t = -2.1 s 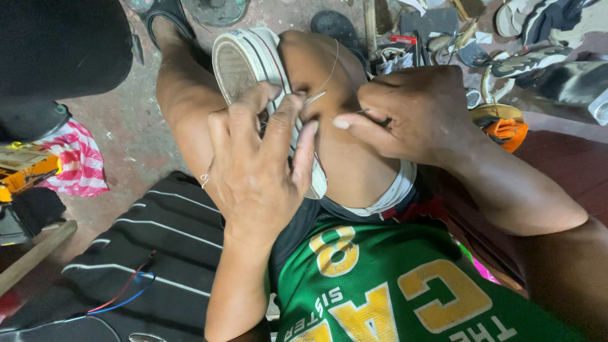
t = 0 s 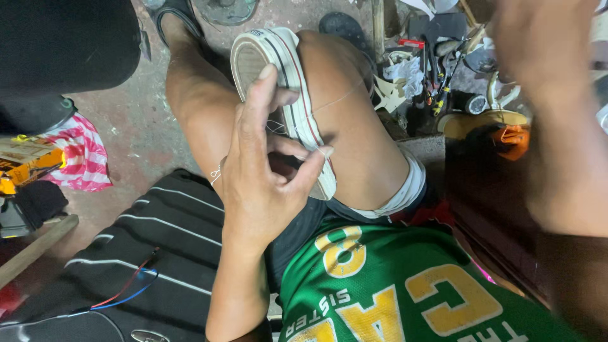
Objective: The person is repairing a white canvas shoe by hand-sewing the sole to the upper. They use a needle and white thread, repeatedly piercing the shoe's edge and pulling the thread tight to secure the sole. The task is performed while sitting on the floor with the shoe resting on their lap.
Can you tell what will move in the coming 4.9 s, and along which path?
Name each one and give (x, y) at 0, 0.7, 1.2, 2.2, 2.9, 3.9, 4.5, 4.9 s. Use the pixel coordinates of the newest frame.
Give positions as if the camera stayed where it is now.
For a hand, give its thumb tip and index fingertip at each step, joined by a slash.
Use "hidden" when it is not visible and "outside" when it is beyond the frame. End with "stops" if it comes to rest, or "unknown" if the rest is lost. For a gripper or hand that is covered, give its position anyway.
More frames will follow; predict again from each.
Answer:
wooden-handled sewing awl: hidden (336, 133) (325, 132) (369, 117) (381, 104) (364, 73) (364, 129) (354, 131)
white sewing thread: (323, 106) (276, 137) (270, 131) (276, 136) (300, 127) (307, 119) (265, 126) (266, 128)
left hand: (323, 153)/(259, 72) (287, 162)/(256, 140) (275, 143)/(255, 130) (283, 142)/(256, 151) (281, 142)/(263, 125) (279, 132)/(251, 145) (268, 145)/(236, 108) (291, 140)/(263, 97)

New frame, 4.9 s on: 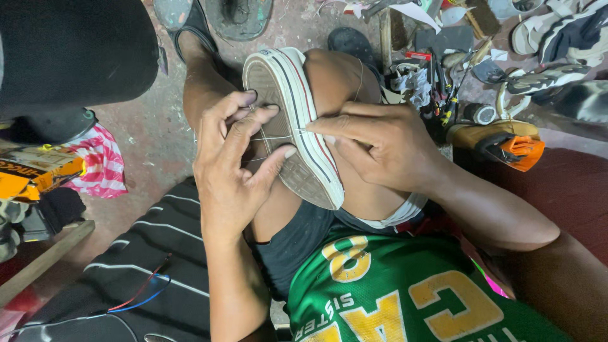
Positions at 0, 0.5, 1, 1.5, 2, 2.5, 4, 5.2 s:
white canvas sneaker: (291, 127) (290, 127) (286, 130) (293, 132) (285, 133) (289, 131) (287, 116) (303, 115)
wooden-handled sewing awl: (356, 142) (350, 139) (330, 118) (342, 125) (340, 126) (322, 132) (370, 127) (348, 128)
white sewing thread: (271, 139) (270, 140) (266, 142) (269, 167) (280, 150) (290, 142) (333, 131) (309, 119)
left hand: (295, 150)/(268, 109) (297, 149)/(270, 110) (296, 149)/(266, 108) (250, 186)/(239, 182) (263, 146)/(269, 136) (276, 146)/(263, 124) (324, 143)/(315, 125) (324, 150)/(294, 63)
right hand: (339, 135)/(311, 124) (330, 130)/(315, 122) (308, 129)/(322, 123) (322, 134)/(324, 127) (318, 135)/(321, 130) (316, 132)/(322, 125) (343, 143)/(398, 127) (329, 132)/(338, 125)

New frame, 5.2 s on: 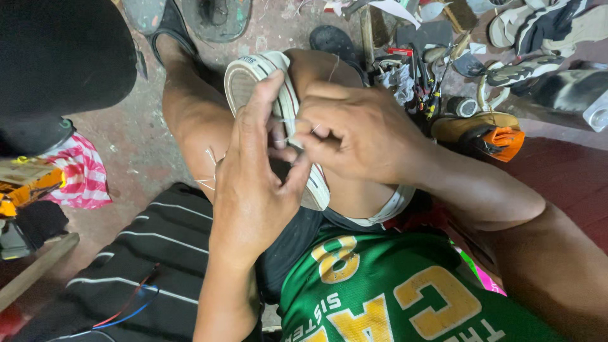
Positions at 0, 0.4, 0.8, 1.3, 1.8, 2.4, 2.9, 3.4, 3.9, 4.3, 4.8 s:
white canvas sneaker: (282, 125) (283, 132) (280, 134) (274, 144) (276, 147) (272, 147) (277, 140) (277, 140) (284, 133) (286, 134) (336, 120)
wooden-handled sewing awl: (328, 136) (448, 20) (392, 75) (320, 148) (315, 147) (339, 137) (328, 131) (338, 140) (352, 115) (359, 83) (410, 86)
white sewing thread: (289, 128) (319, 106) (300, 149) (273, 154) (233, 152) (257, 150) (271, 146) (269, 147) (272, 144) (277, 143) (325, 123)
left hand: (305, 158)/(269, 76) (309, 159)/(269, 78) (300, 157)/(257, 87) (262, 175)/(244, 200) (163, 182)/(153, 195) (266, 163)/(227, 138) (265, 155)/(243, 179) (250, 166)/(246, 162) (287, 153)/(248, 153) (289, 150)/(247, 156) (341, 141)/(300, 116)
right hand: (309, 141)/(318, 133) (450, 22)/(453, 5) (326, 136)/(308, 105) (285, 177)/(281, 122) (284, 167)/(279, 119) (303, 191)/(301, 91) (291, 173)/(310, 109) (311, 154)/(328, 144) (340, 108)/(347, 126) (342, 88)/(355, 109) (365, 87)/(385, 71)

